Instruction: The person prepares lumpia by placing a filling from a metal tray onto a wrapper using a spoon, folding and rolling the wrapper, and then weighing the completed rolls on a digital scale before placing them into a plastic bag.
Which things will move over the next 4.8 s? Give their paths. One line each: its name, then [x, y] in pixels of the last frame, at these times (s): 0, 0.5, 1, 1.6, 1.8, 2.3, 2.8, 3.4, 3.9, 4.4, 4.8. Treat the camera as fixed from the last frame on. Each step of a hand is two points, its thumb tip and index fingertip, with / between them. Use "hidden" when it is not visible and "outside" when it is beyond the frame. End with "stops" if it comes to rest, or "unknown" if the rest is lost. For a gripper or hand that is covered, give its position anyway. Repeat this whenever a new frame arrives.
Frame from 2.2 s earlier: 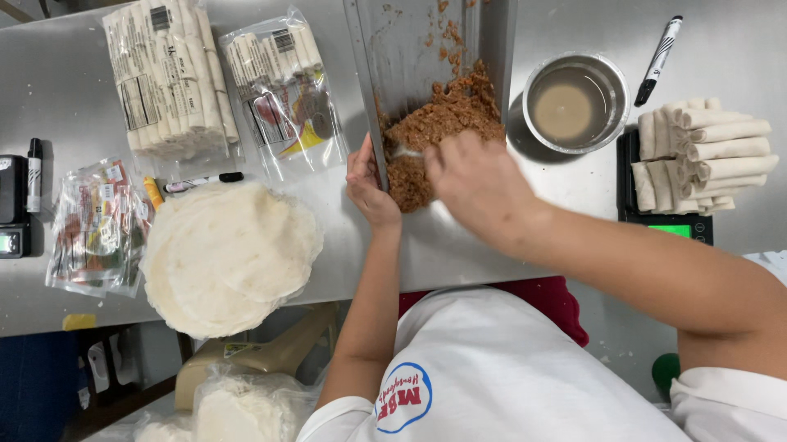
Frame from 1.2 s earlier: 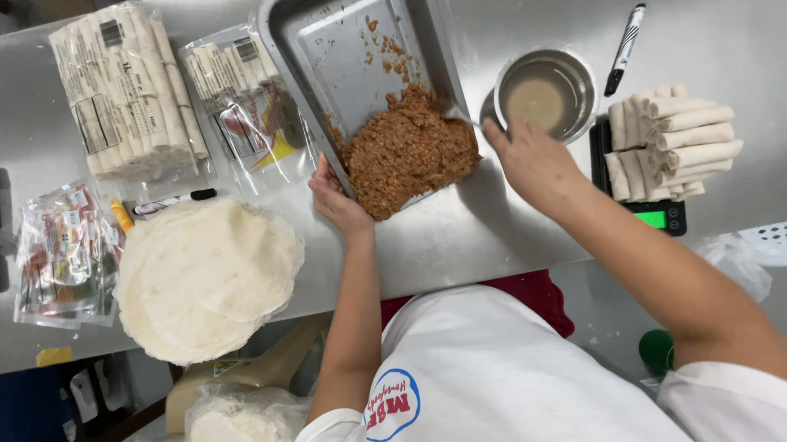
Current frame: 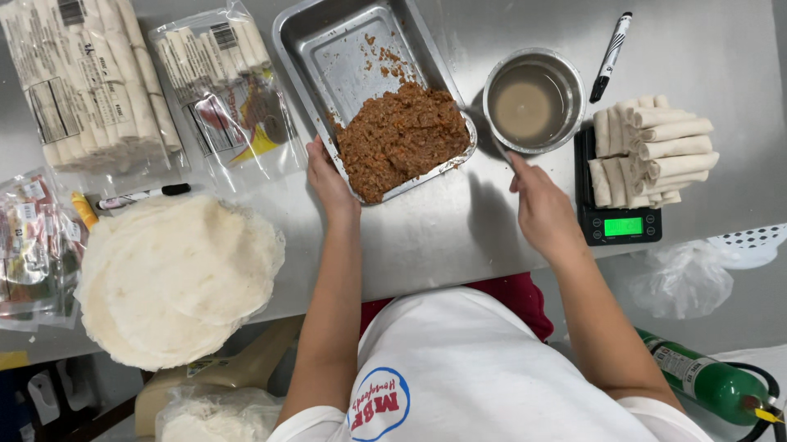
metal tray of meat filling: [373, 92] [374, 89] [372, 86] [368, 82] [370, 77] [369, 56] [386, 88] [375, 66] [349, 28] stops
metal fork: [502, 150] [410, 162] [466, 160] [449, 88] [399, 26] [464, 46] [467, 82] stops
partly filled printed plastic lumpia bag: [225, 98] [225, 98] [225, 98] [225, 98] [225, 98] [225, 98] [235, 97] [328, 224] [339, 234] [334, 228] [334, 228]
bunch of lumpia rolls: hidden hidden hidden hidden hidden hidden hidden hidden hidden [715, 188] [668, 248]
left hand: [309, 155]/[320, 142] [345, 187]/[337, 164] [332, 176]/[328, 155] [311, 116]/[308, 100] [316, 110]/[306, 97] [309, 85]/[304, 71] [236, 189]/[204, 153] [376, 318]/[362, 287] [441, 280]/[452, 251] [650, 168]/[660, 144] [635, 194]/[632, 164]
right hand: [523, 194]/[508, 162] [457, 224]/[433, 185] [524, 192]/[503, 179] [500, 132]/[474, 110] [458, 88]/[431, 48] [540, 86]/[501, 59] [482, 213]/[473, 193] [421, 154]/[432, 122] [617, 246]/[596, 235] [703, 204]/[722, 195] [693, 248]/[696, 236]

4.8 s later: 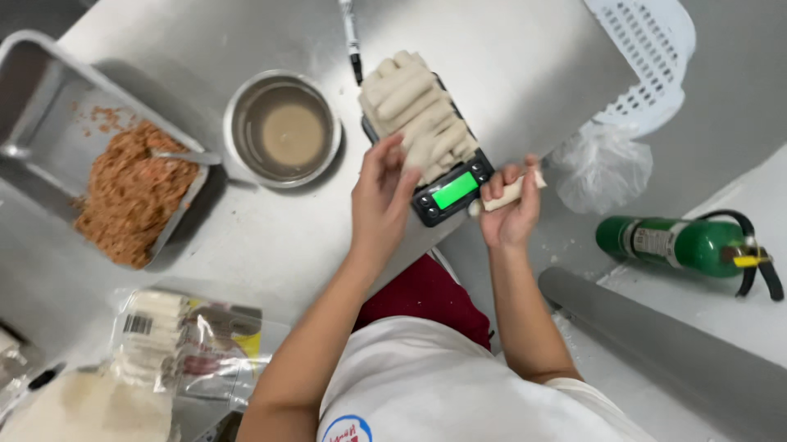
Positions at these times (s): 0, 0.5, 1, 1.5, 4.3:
bunch of lumpia rolls: [509, 193] [515, 197] [421, 251] [390, 291] [299, 293]
left hand: [416, 179]/[399, 149] [442, 221]/[445, 201] [413, 273]/[406, 240] [393, 313]/[382, 271] [314, 312]/[308, 256]
right hand: [530, 182]/[528, 168] [527, 198]/[516, 180] [425, 257]/[419, 234] [377, 307]/[369, 261] unknown

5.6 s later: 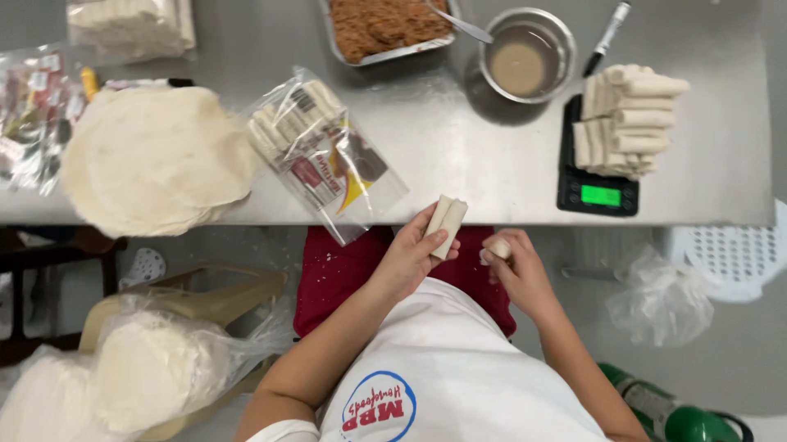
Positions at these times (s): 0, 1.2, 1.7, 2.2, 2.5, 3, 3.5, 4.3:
bunch of lumpia rolls: [445, 226] [456, 173] [564, 216] [595, 242] [619, 219] [612, 225] [615, 210] [471, 228]
single lumpia roll: [498, 248] [506, 152] [497, 147] stops
left hand: [446, 239]/[441, 209] [464, 184]/[449, 151] [557, 232]/[568, 200] [621, 162]/[654, 149] [596, 216]/[612, 212] [638, 137]/[659, 123] [595, 203]/[613, 207] [486, 217]/[488, 189]
right hand: [484, 262]/[484, 249] [509, 180]/[524, 147] [562, 205]/[550, 182] [601, 230]/[582, 213] [617, 206]/[601, 181] [603, 217]/[600, 199] [611, 202]/[597, 194] [463, 241]/[463, 200]

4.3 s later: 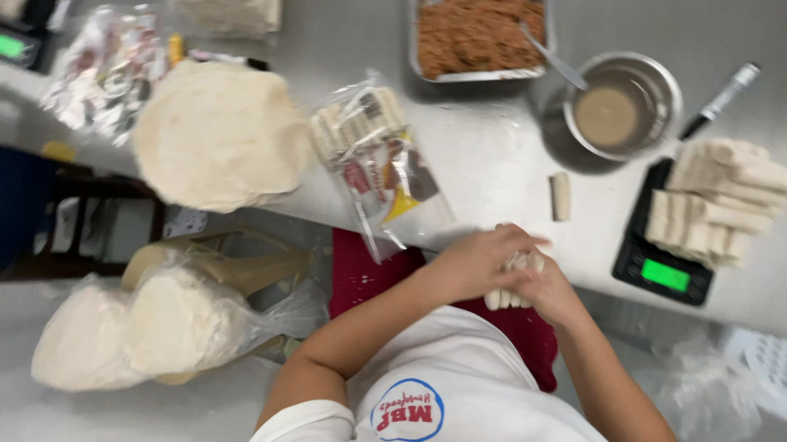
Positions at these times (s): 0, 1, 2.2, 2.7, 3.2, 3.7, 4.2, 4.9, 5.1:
partly filled printed plastic lumpia bag: [379, 166] [380, 152] [382, 161] [382, 161] [383, 151] [403, 173] [446, 200] [433, 192] [443, 195]
bunch of lumpia rolls: [514, 277] [493, 228] [538, 286] [495, 242] [510, 243] [482, 257] [483, 226] [418, 191] [439, 181]
left hand: [535, 275]/[543, 246] [431, 204]/[450, 194] [562, 292]/[550, 267] [508, 220]/[499, 215] [423, 225]/[425, 224] [479, 246]/[480, 242] [547, 277]/[535, 281] [542, 284]/[532, 283] [461, 189]/[453, 173]
right hand: [502, 286]/[512, 243] [489, 265]/[516, 216] [580, 299]/[520, 267] [490, 275]/[515, 235] [509, 277]/[536, 241] [483, 291]/[498, 253] [500, 254]/[516, 228] [446, 216]/[469, 181] [461, 224]/[475, 203]

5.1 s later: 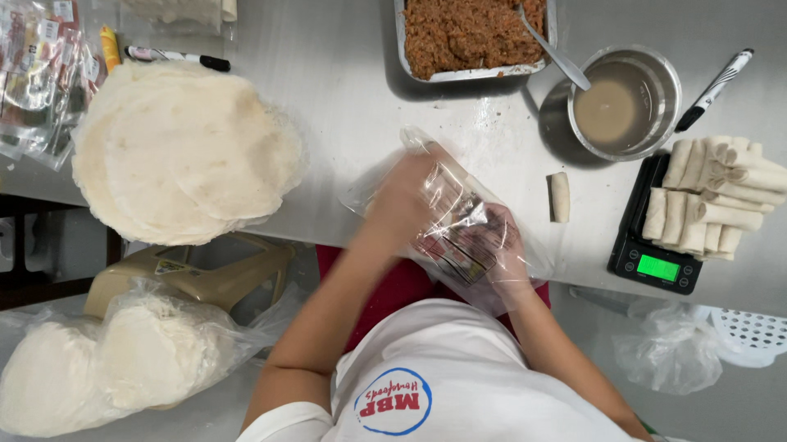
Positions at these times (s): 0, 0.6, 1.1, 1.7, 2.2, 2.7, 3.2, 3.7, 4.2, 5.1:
partly filled printed plastic lumpia bag: [445, 215] [446, 214] [453, 212] [434, 203] [453, 216] [451, 226] [447, 215] stops
bunch of lumpia rolls: [433, 190] [409, 192] [403, 184] [401, 181] [413, 184] hidden hidden hidden hidden hidden
bunch of lumpia rolls: hidden hidden hidden hidden hidden hidden [756, 242] [660, 276] [655, 274] [652, 303]
left hand: [463, 206]/[451, 185] [366, 203]/[369, 210] [483, 290]/[488, 295] [512, 234]/[508, 231] [421, 160]/[412, 127] [464, 186]/[457, 144] [748, 180]/outside [639, 263]/[632, 251] [634, 276]/[660, 246] [756, 195]/outside
right hand: [461, 235]/[473, 211] [451, 216]/[448, 197] [454, 238]/[447, 225] [463, 210]/[453, 201] [432, 230]/[423, 215] [611, 285]/[599, 278] [754, 269]/[743, 253] [660, 289]/[665, 247] [659, 286]/[660, 249] [663, 289]/[654, 268]

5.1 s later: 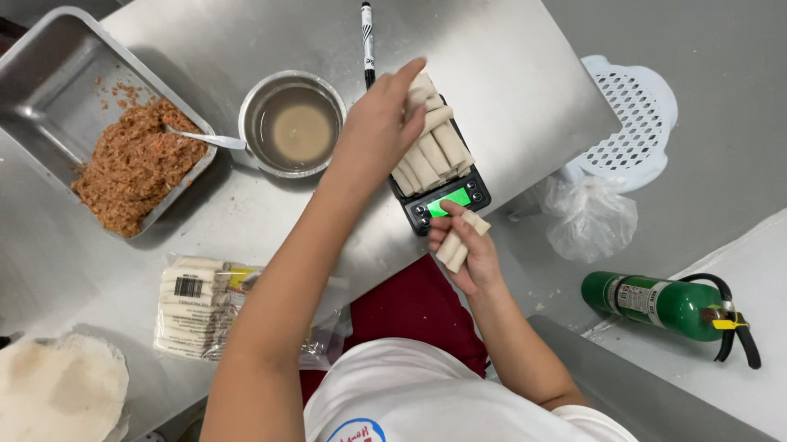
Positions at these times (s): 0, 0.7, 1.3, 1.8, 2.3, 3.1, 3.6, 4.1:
bunch of lumpia rolls: [461, 241] [467, 224] [483, 217] [459, 232] [449, 221] [437, 231] [435, 226] [481, 212]
left hand: [421, 121]/[423, 81] [437, 201]/[436, 192] [448, 199]/[447, 186] [437, 216]/[443, 209] [422, 237]/[425, 206] [409, 237]/[418, 237] [407, 238]/[411, 207] [415, 130]/[428, 105]
right hand: [455, 226]/[444, 211] [467, 216]/[452, 194] [482, 209]/[473, 187] [460, 222]/[441, 213] [429, 230]/[434, 202] [442, 227]/[430, 212] [419, 230]/[425, 204] [483, 205]/[475, 195]

